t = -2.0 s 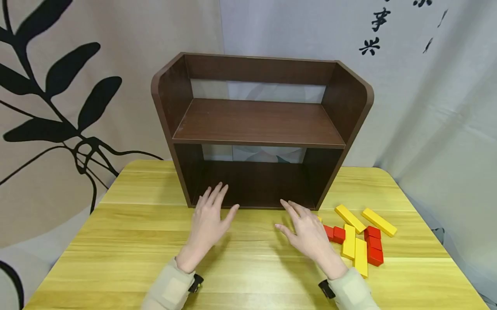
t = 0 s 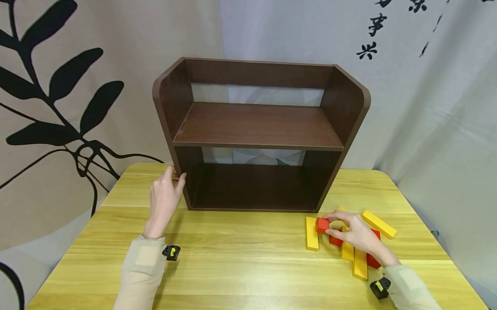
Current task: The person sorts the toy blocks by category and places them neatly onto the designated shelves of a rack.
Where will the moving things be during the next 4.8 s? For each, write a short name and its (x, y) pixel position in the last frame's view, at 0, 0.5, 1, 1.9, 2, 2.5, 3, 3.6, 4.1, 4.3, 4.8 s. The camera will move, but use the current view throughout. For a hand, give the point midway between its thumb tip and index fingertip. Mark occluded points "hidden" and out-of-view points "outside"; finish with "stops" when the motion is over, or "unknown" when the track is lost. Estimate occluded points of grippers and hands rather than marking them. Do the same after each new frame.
red cube block: (322, 226) (312, 202) (293, 175) (256, 135) (252, 132) (228, 131) (224, 131) (210, 127) stops
right hand: (319, 225) (312, 205) (294, 177) (255, 134) (250, 132) (226, 129) (222, 132) (207, 134) (207, 133) (215, 138) (250, 174)

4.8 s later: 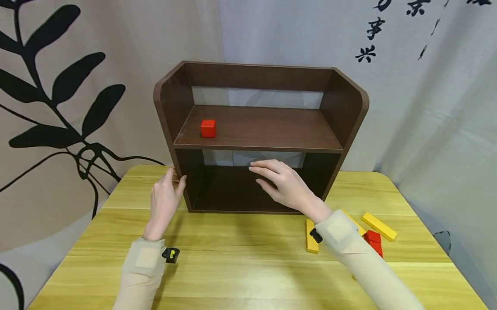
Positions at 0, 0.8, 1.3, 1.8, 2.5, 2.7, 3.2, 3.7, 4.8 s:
red cube block: (334, 242) (334, 242) (336, 238) (336, 238) (328, 226) (323, 221) (310, 206) (292, 184) (262, 139)
right hand: (249, 176) (312, 220) (328, 234) (329, 238) (321, 225) (317, 220) (303, 206) (286, 185) (256, 138)

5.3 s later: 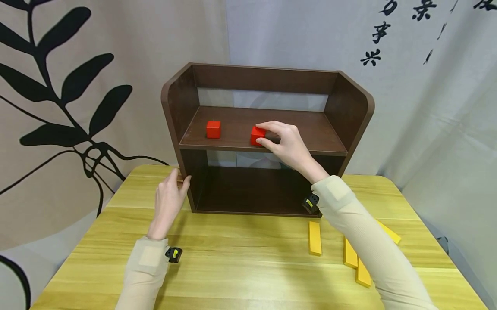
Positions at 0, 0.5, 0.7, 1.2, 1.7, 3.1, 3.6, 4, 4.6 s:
red cube block: (257, 136) (256, 136) (252, 133) (239, 130) stops
right hand: (252, 134) (254, 142) (249, 140) (236, 136) (233, 136) (309, 185) (342, 205) (362, 223) (369, 237)

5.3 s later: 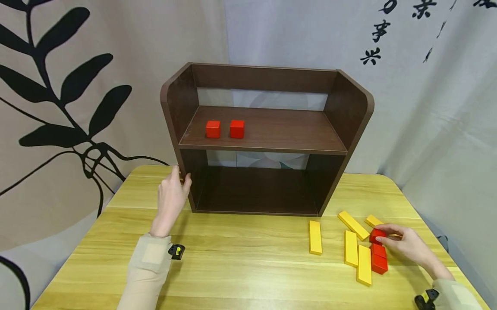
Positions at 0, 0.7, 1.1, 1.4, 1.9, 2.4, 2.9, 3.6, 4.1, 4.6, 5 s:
red cube block: (377, 236) (365, 214) (347, 201) (335, 191) (315, 173) (297, 153) (280, 141) (272, 137) (269, 135) (262, 130) (260, 130)
right hand: (370, 232) (358, 213) (342, 201) (330, 192) (310, 175) (291, 154) (273, 140) (265, 137) (265, 138) (257, 136) (255, 135)

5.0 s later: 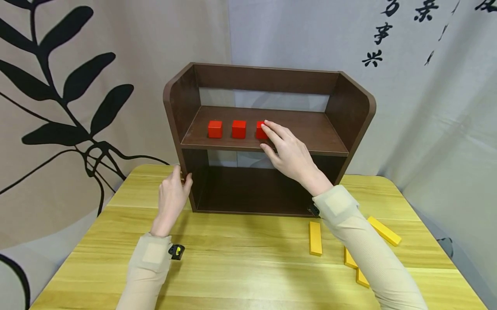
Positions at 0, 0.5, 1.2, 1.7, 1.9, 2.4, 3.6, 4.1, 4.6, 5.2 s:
red cube block: (378, 252) (378, 252) (378, 252) (378, 252) (378, 252) (379, 252) (379, 243) (373, 227) (357, 211) (340, 194)
right hand: (257, 136) (257, 136) (295, 177) (336, 211) (349, 224) (368, 246) (372, 241) (365, 226) (351, 212) (336, 196)

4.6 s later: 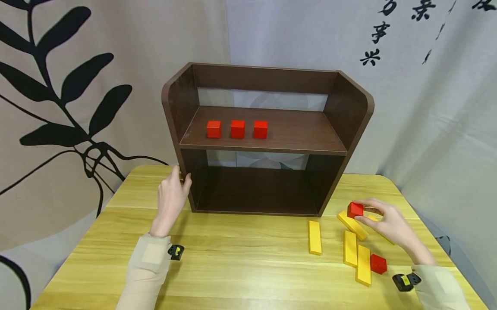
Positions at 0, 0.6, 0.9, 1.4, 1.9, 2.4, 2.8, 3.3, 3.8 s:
red cube block: (355, 210) (338, 193) (329, 183) (312, 167) (296, 144) (288, 138) (288, 137) (282, 132) (281, 131)
right hand: (349, 211) (334, 196) (326, 186) (308, 168) (290, 144) (283, 135) (285, 140) (278, 136) (277, 136)

